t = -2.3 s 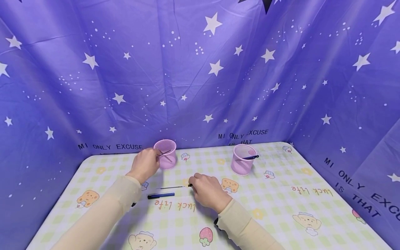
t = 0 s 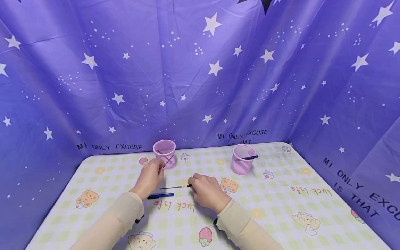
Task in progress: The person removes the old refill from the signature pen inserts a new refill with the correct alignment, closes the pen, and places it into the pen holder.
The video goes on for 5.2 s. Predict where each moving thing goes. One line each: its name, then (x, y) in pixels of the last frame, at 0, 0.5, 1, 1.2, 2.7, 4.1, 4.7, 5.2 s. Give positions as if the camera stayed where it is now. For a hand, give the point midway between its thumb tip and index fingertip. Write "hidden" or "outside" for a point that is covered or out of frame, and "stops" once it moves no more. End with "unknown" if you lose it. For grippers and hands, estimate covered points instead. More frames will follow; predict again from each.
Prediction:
thin pen refill: (168, 162) (168, 165) (169, 164) (169, 164) (171, 173) (172, 176) stops
left hand: (167, 169) (169, 171) (171, 172) (171, 173) (177, 176) (178, 176) (176, 172) (175, 171)

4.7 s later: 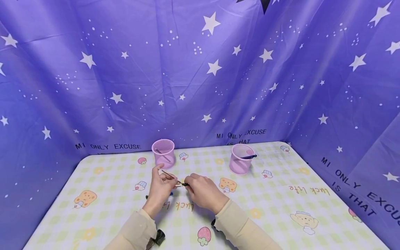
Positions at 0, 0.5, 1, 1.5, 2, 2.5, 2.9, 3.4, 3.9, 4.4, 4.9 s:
thin pen refill: (173, 177) (173, 178) (173, 178) (173, 180) (174, 182) (175, 185) (176, 186) stops
left hand: (174, 172) (174, 171) (175, 173) (175, 177) (177, 181) (179, 185) (178, 187) stops

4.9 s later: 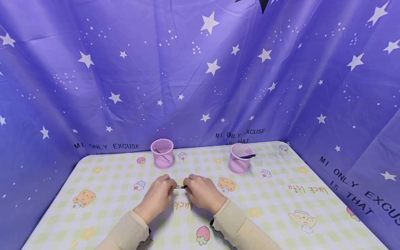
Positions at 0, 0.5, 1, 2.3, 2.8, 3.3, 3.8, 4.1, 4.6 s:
blue pen barrel: (167, 194) (167, 194) (167, 194) (167, 194) (165, 194) (166, 194) (165, 190) (166, 188) (165, 186)
left hand: (178, 189) (179, 190) (178, 190) (167, 194) (167, 197) (167, 196) (167, 193) (167, 190) (166, 189)

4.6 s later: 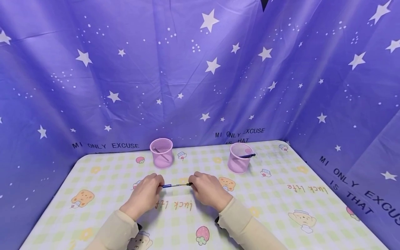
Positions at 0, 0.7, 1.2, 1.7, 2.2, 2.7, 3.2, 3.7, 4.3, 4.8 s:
blue pen barrel: (164, 186) (166, 187) (166, 186) (166, 185) (168, 186) (171, 186) (173, 187) (174, 187) stops
left hand: (166, 189) (167, 189) (167, 188) (167, 187) (169, 188) (172, 189) (174, 189) (176, 189) stops

